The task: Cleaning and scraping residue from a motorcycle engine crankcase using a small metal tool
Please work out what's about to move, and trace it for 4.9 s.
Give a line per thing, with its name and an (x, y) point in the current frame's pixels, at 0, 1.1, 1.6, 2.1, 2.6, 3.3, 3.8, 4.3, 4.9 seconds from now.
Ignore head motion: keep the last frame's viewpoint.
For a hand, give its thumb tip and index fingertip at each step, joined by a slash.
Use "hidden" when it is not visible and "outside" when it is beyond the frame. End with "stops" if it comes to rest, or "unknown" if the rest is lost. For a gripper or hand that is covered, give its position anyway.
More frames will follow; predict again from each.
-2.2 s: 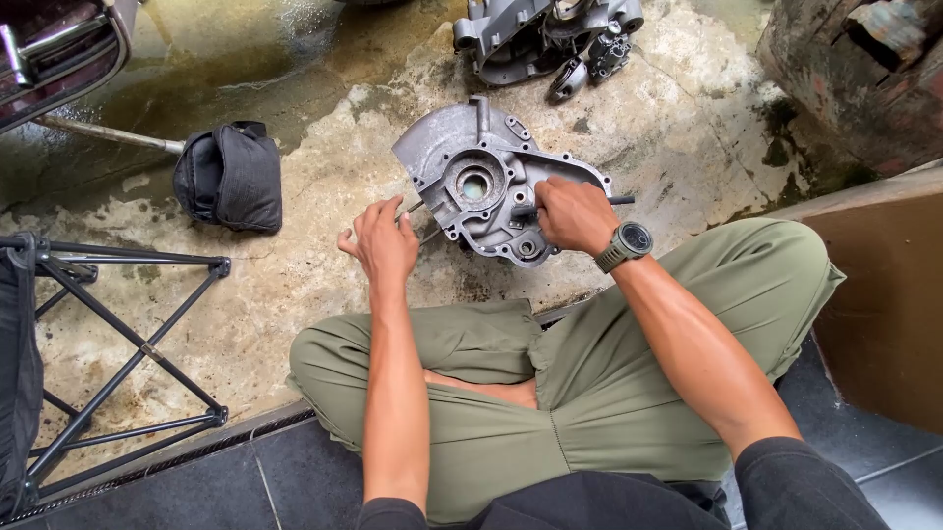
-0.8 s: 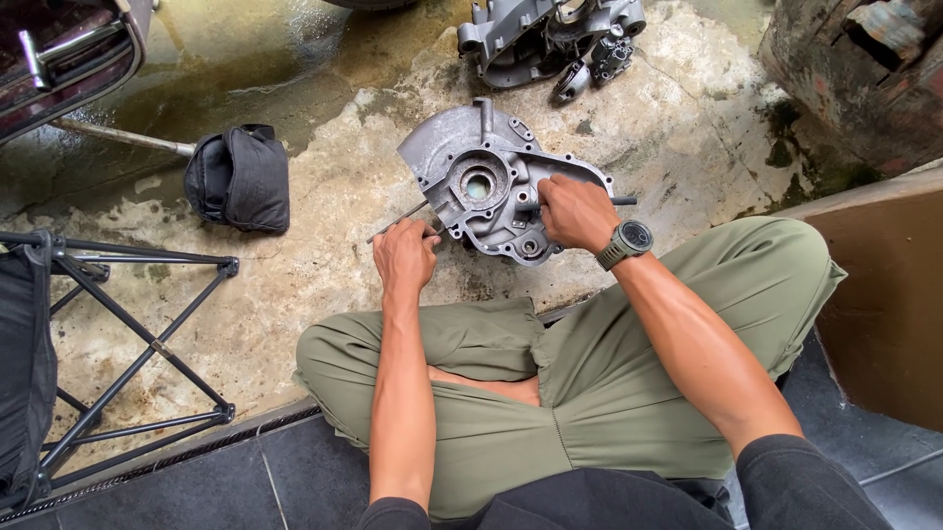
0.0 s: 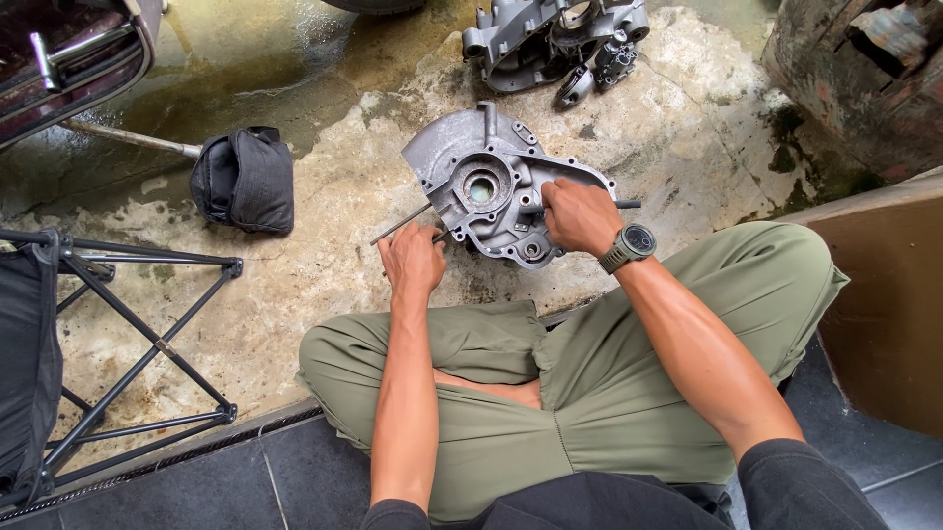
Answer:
left hand: (441, 245)/(437, 236) (484, 230)/(473, 211) (513, 267)/(477, 207) stops

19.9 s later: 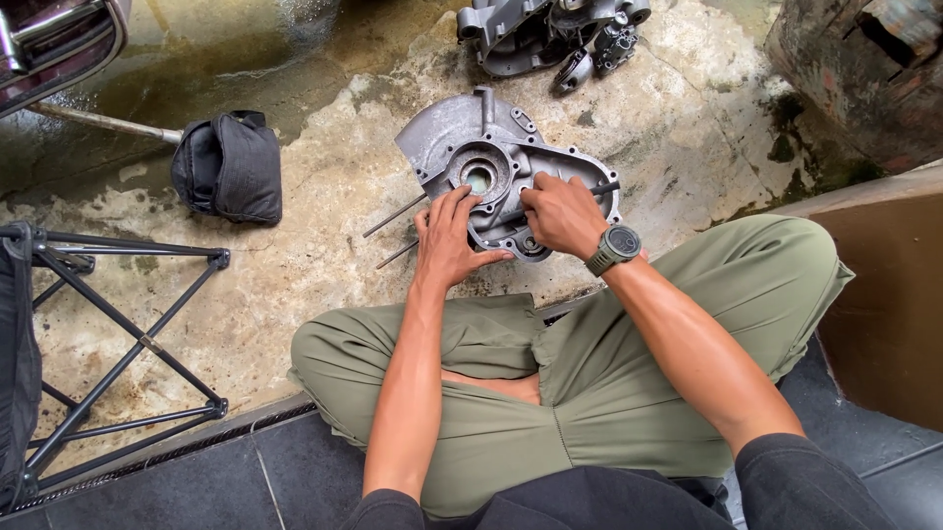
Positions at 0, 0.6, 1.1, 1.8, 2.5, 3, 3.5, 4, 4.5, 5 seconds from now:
dark metal scraping tool: (560, 203) (573, 198) (563, 204) (563, 202) (565, 202) (581, 196) (562, 204) (580, 192) (563, 204) (575, 194)
right hand: (531, 211)/(531, 212) (542, 203)/(541, 206) (535, 210)/(534, 212) (537, 206)/(536, 207) (537, 208)/(537, 211) (548, 203)/(553, 202) (533, 213)/(533, 214) (548, 200)/(551, 199) (533, 214)/(535, 215) (544, 200)/(546, 200)

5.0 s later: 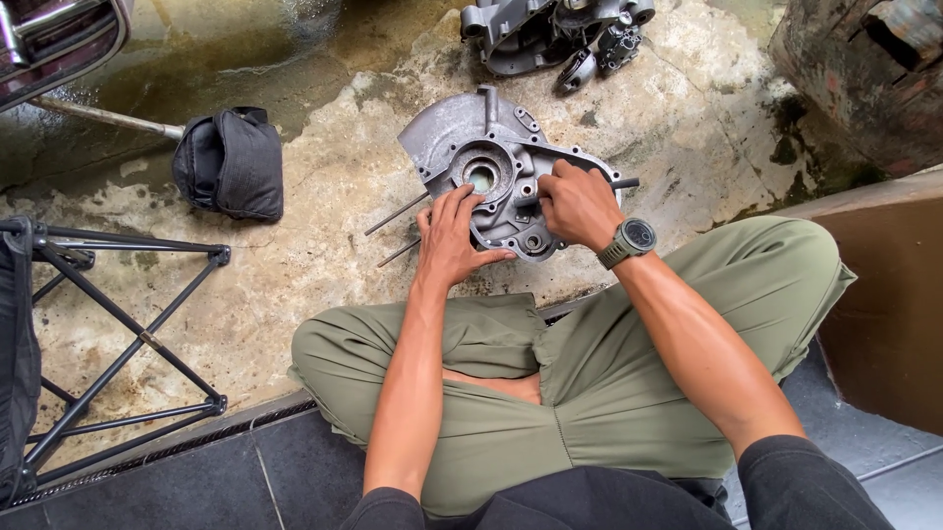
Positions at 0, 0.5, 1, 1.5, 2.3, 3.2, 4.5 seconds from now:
right hand: (546, 200)/(548, 200) (534, 214)/(535, 213) (548, 200)/(551, 197) (540, 211)/(540, 211) (543, 207)/(544, 208) (543, 210)/(544, 208) (548, 202)/(551, 201)

